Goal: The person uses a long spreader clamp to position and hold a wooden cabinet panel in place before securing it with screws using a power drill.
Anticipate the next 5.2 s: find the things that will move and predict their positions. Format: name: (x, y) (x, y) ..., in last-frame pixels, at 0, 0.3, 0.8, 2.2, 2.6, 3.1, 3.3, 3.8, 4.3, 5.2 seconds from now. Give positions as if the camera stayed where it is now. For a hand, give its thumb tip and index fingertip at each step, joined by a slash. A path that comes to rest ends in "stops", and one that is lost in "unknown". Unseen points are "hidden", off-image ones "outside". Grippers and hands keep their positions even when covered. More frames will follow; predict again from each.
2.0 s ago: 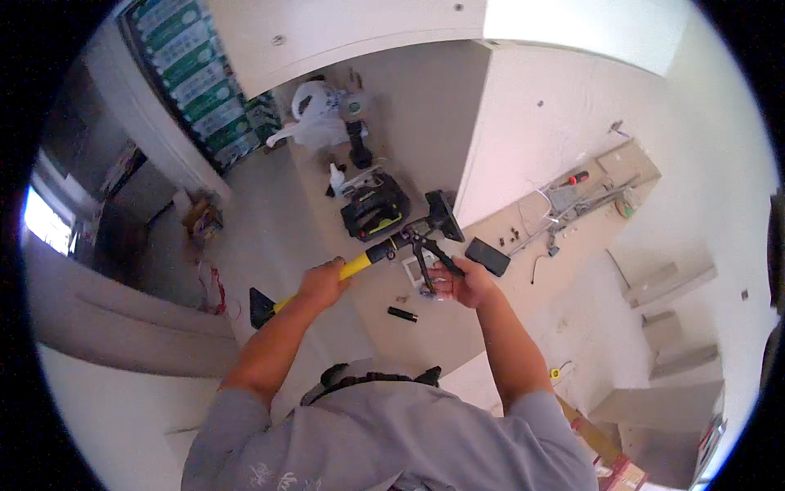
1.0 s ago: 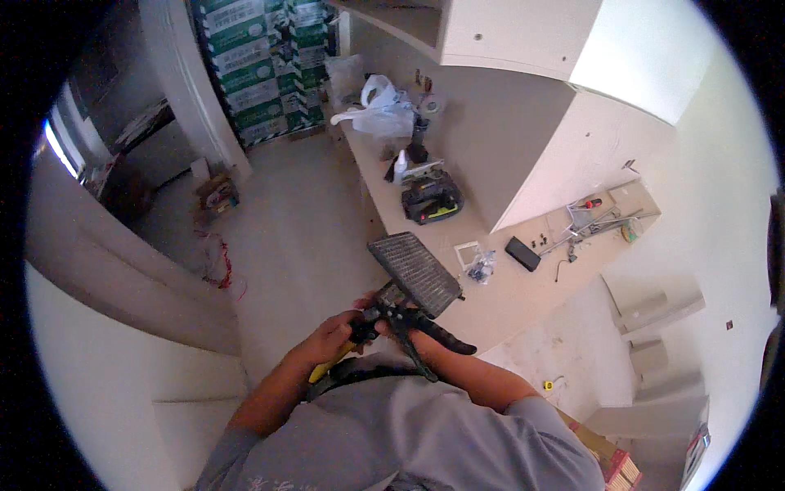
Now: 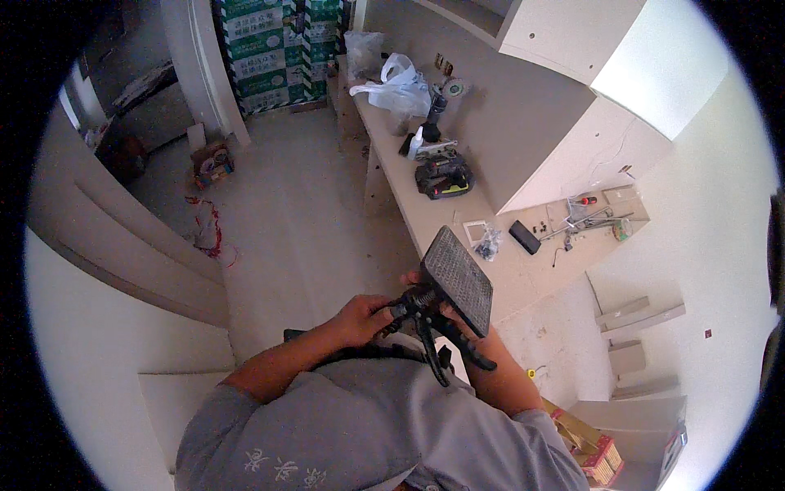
yellow and black spreader clamp: (392, 315) (400, 311) (407, 302) (401, 278) (397, 284) (411, 306) (401, 299) (386, 295) (354, 301) (319, 288)
left hand: (393, 313)/(396, 315) (400, 310)/(404, 311) (412, 305)/(409, 306) (408, 286)/(400, 275) (409, 301)/(403, 282) (419, 317)/(419, 292) (413, 310)/(412, 286) (383, 301)/(378, 292) (371, 311)/(365, 301) (318, 276)/(340, 268)
right hand: (422, 311)/(423, 264) (434, 305)/(431, 263) (464, 297)/(441, 256) (442, 320)/(439, 310) (465, 304)/(464, 280) (467, 290)/(446, 269) (446, 272)/(437, 270) (384, 256)/(384, 233) (351, 269)/(346, 245) (331, 249)/(322, 237)

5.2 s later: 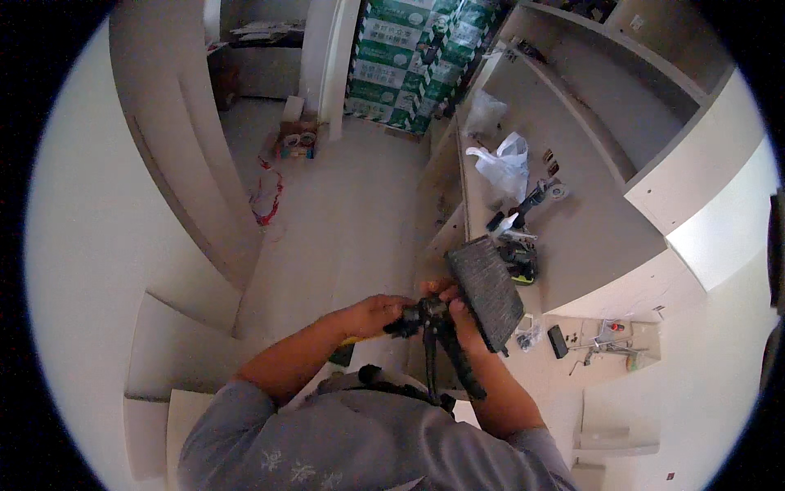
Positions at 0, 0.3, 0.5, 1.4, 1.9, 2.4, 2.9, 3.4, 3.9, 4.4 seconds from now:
yellow and black spreader clamp: (405, 322) (401, 332) (390, 334) (389, 306) (379, 309) (394, 313) (395, 312) (359, 305) (393, 327) (486, 364)
left hand: (403, 309)/(418, 309) (402, 319)/(408, 330) (388, 320)/(394, 333) (393, 299)/(394, 304) (383, 306)/(386, 307) (379, 311)/(378, 314) (376, 316)/(375, 304) (358, 324)/(358, 303) (395, 342)/(396, 324) (470, 375)/(474, 354)
right hand: (449, 299)/(439, 284) (452, 310)/(444, 301) (497, 294)/(487, 289) (643, 242)/(634, 233) (618, 264)/(604, 232) (636, 297)/(619, 247) (606, 296)/(587, 262) (509, 365)/(501, 354) (542, 390)/(535, 384) (507, 408)/(503, 391)

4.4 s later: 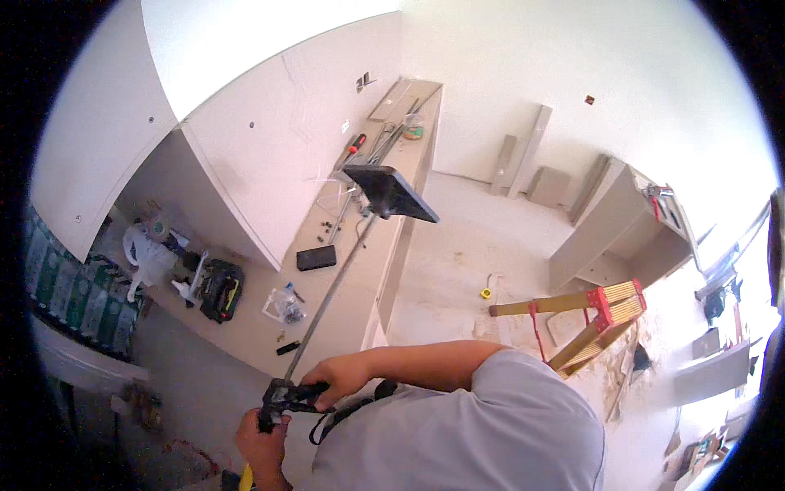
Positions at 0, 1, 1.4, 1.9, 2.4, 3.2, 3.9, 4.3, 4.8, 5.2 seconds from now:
yellow and black spreader clamp: (269, 417) (488, 237) (540, 198) (557, 170) (545, 154) (540, 157) (498, 185) (415, 259) (340, 312) (297, 334)
narrow beige wooden panel with a white label: (388, 102) (388, 102) (388, 102) (388, 102) (389, 104) (427, 72) (375, 391) outside outside outside
left hand: (288, 424)/(263, 417) (452, 279)/(437, 271) (459, 208)/(449, 202) (392, 117)/(385, 116) (387, 125)/(372, 117) (467, 160)/(429, 139) (419, 341)/(373, 363) outside/(323, 490) outside outside
right hand: (324, 411)/(310, 400) (517, 231)/(513, 225) (567, 196)/(565, 184) (576, 168)/(582, 160) (561, 152)/(569, 148) (562, 161)/(562, 154) (521, 166)/(516, 165) (445, 241)/(434, 234) (372, 292)/(364, 286) (316, 315)/(307, 311)

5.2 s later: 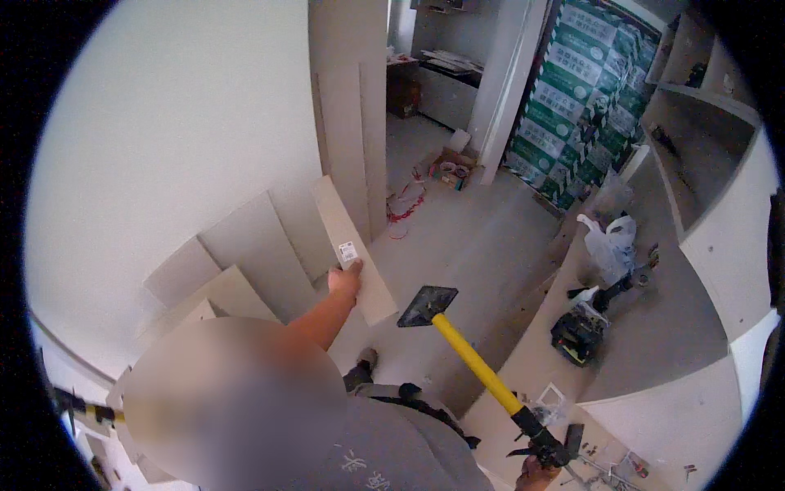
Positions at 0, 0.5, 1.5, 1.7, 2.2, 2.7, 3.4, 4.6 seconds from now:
yellow and black spreader clamp: (529, 423) (503, 379) (490, 364) (482, 340) (484, 344) (481, 337) (513, 356) (491, 330)
narrow beige wooden panel with a white label: (352, 252) (336, 221) (348, 220) (339, 212) (336, 217) (327, 211) (341, 189) (332, 189)
left hand: (361, 260)/(350, 265) (349, 235)/(337, 244) (348, 231)/(352, 236) (346, 216)/(339, 230) (342, 246)/(328, 234) (336, 223)/(334, 233) (350, 204)/(342, 210) (328, 196)/(337, 198)
right hand: (540, 449)/(545, 439) (512, 405)/(526, 396) (499, 389)/(508, 383) (491, 371)/(493, 366) (498, 372)/(497, 369) (530, 376)/(509, 363) (530, 379)/(528, 374) (513, 363)/(502, 357)

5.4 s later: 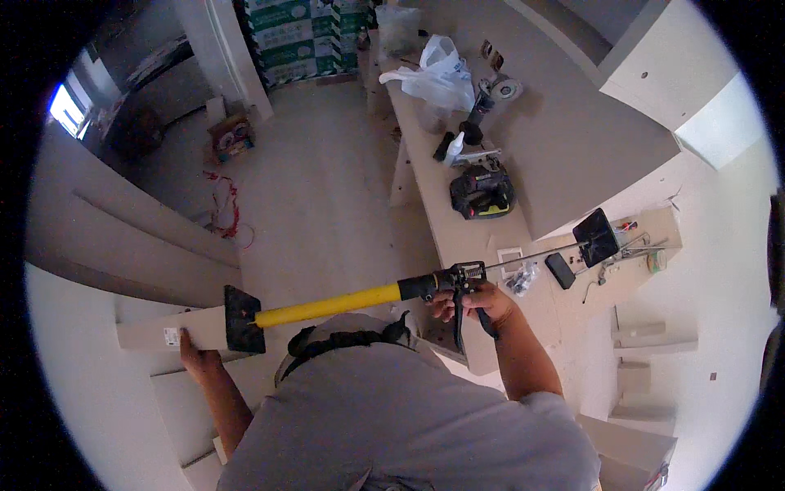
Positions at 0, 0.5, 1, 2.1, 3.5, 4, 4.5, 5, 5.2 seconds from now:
yellow and black spreader clamp: (417, 287) (431, 282) (439, 278) (424, 296) (410, 277) (430, 267) (450, 269) (447, 256) (453, 252)
narrow beige wooden panel with a white label: (174, 331) (183, 326) (189, 328) (183, 338) (241, 347) (227, 344) (219, 335) (197, 342) (198, 340)
left hand: (183, 331)/(187, 319) (196, 332)/(196, 323) (203, 327)/(196, 324) (191, 338)/(193, 327) (231, 340)/(240, 330) (232, 347)/(238, 336) (226, 336)/(230, 328) (215, 338)/(205, 336) (214, 335)/(206, 335)
right hand: (467, 299)/(439, 286) (460, 291)/(459, 280) (462, 276)/(474, 265) (455, 298)/(480, 282) (440, 276)/(467, 262) (461, 265)/(480, 253) (481, 279)/(493, 260) (479, 266)/(492, 244) (481, 259)/(496, 241)

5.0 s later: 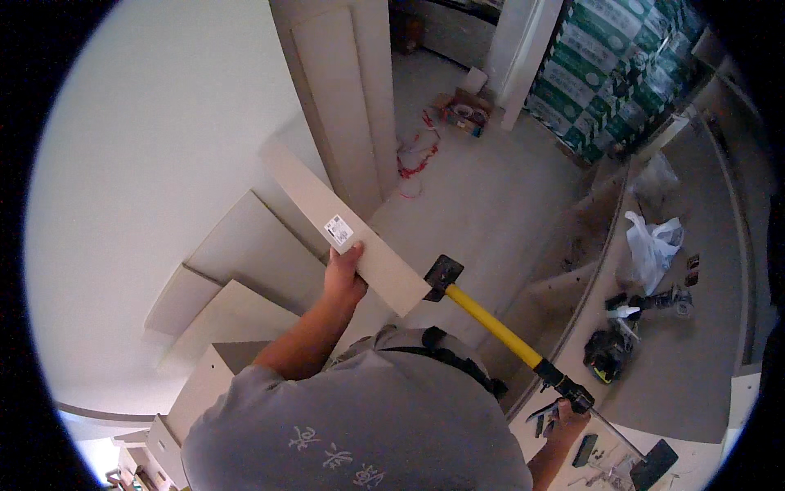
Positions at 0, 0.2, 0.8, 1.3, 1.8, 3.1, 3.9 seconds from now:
yellow and black spreader clamp: (549, 374) (551, 375) (553, 387) (529, 377) (530, 360) (536, 360) (522, 349)
narrow beige wooden panel with a white label: (342, 228) (341, 226) (339, 224) (325, 219) (340, 220) (370, 227) (371, 234)
left hand: (362, 244)/(352, 232) (360, 240)/(349, 230) (357, 239)/(348, 227) (338, 231)/(344, 227) (351, 232)/(358, 223) (389, 237)/(378, 229) (377, 238)/(382, 236)
right hand: (561, 401)/(577, 397) (562, 398)/(578, 396) (567, 411)/(574, 411) (547, 398)/(550, 393) (546, 382)/(544, 381) (544, 378)/(543, 376) (535, 375)/(538, 370)

